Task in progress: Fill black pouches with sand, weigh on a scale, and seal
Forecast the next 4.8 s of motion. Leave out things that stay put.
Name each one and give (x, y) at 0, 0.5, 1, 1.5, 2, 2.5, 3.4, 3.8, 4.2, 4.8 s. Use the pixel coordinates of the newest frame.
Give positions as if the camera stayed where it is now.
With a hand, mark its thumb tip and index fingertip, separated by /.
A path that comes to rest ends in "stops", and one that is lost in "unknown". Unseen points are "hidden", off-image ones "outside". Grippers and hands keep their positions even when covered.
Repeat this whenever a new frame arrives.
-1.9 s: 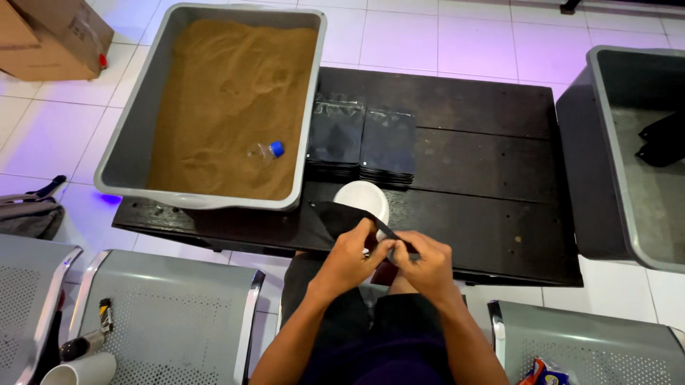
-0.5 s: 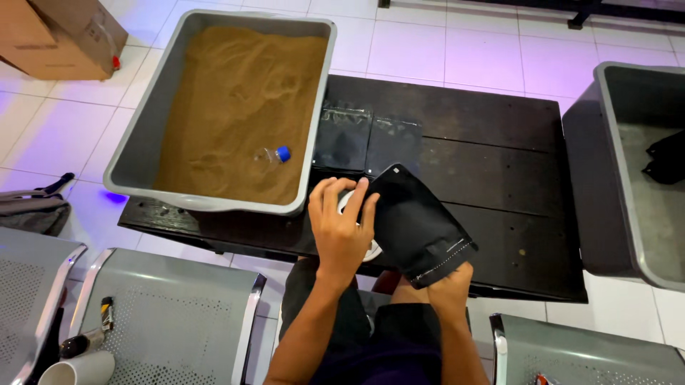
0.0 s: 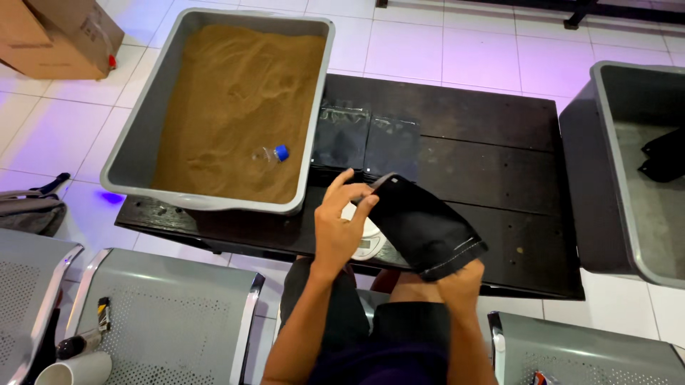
black stand-up pouch: (424, 227) (357, 249) (389, 211) (394, 204) (397, 200) (396, 210) (357, 198) (194, 137) (165, 138) (175, 137)
clear cut-bottle scoop with blue cap: (271, 155) (271, 155) (271, 155) (271, 155) (271, 155) (271, 155) (271, 155) (271, 155) (276, 153) (269, 124)
left hand: (376, 195)/(371, 196) (335, 192)/(340, 205) (330, 175)/(338, 180) (332, 174)/(338, 180) (332, 177)/(337, 184) (334, 178)/(341, 183) (384, 209)/(411, 209) (242, 144)/(149, 104) (206, 134)/(120, 111) (217, 140)/(136, 106)
right hand: (407, 269)/(421, 231) (458, 258)/(468, 213) (438, 260)/(449, 246) (440, 245)/(452, 243) (435, 227)/(433, 228) (419, 241)/(427, 247) (375, 255)/(397, 207) (290, 136)/(287, 127) (286, 156)/(284, 144) (274, 175)/(273, 163)

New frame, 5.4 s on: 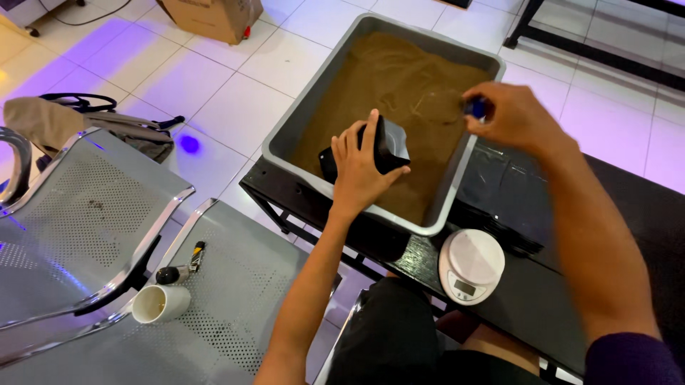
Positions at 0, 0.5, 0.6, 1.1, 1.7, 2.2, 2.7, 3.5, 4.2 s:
black stand-up pouch: (377, 153) (379, 154) (380, 153) (377, 150) (376, 147) (376, 150) (362, 139) (376, 147) (367, 143)
clear cut-bottle scoop with blue cap: (449, 107) (413, 130) (421, 119) (435, 114) (452, 107) (410, 115) (418, 113) (431, 110) hidden
left hand: (407, 172)/(373, 111) (409, 177)/(378, 114) (408, 175)/(377, 113) (404, 166)/(369, 110) (407, 161)/(366, 109) (406, 167)/(365, 111) (393, 150)/(341, 105) (406, 162)/(362, 110) (400, 155)/(350, 106)
right hand: (466, 122)/(466, 99) (431, 135)/(423, 124) (442, 123)/(433, 114) (406, 200)/(407, 192) (475, 119)/(465, 97) (425, 122)/(420, 112) (384, 188)/(380, 175) (450, 126)/(441, 102) (402, 154)/(394, 148)

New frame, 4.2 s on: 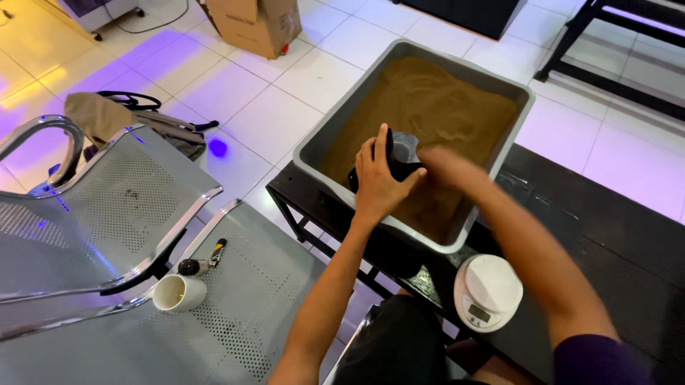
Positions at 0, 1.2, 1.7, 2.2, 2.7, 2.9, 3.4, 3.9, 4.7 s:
clear cut-bottle scoop with blue cap: hidden (432, 133) (450, 137) (465, 141) (430, 135) (438, 122) (449, 137) (458, 150) (455, 149)
right hand: (427, 175)/(419, 169) (451, 142)/(444, 128) (414, 192)/(411, 185) (480, 154)/(479, 136) (452, 139)/(443, 122) (457, 128)/(448, 116) (420, 208)/(419, 201) (470, 159)/(465, 142) (468, 154)/(467, 137)

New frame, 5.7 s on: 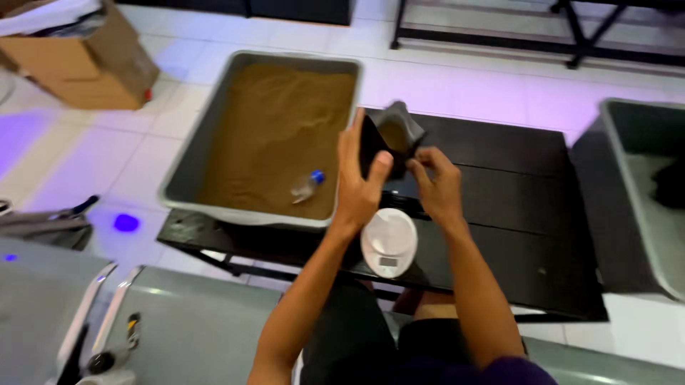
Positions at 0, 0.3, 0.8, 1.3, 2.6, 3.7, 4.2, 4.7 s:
black stand-up pouch: (390, 144) (485, 202) (490, 228) (492, 233) (397, 218) (397, 218) (394, 213) (363, 190)
left hand: (388, 155)/(360, 106) (481, 211)/(473, 169) (468, 223)/(476, 217) (473, 233)/(481, 227) (357, 222)/(357, 210) (351, 226)/(353, 215) (367, 218)/(369, 216) (351, 210)/(354, 206)
right hand: (412, 159)/(414, 160) (500, 215)/(502, 214) (504, 249)/(506, 244) (495, 253)/(498, 248) (432, 235)/(432, 226) (430, 236)/(430, 226) (413, 225)/(412, 224) (383, 233)/(404, 198)

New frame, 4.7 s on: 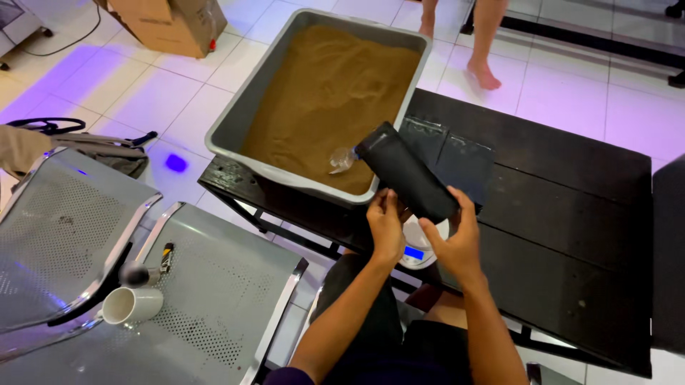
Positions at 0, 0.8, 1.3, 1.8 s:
black stand-up pouch: (407, 173) (392, 155) (397, 158) (423, 183)
left hand: (390, 190)/(394, 187) (387, 172)/(391, 169) (387, 174)/(392, 173) (399, 193)/(396, 189)
right hand: (419, 221)/(449, 189) (410, 183)/(436, 148) (419, 197)/(443, 167) (440, 211)/(443, 206)

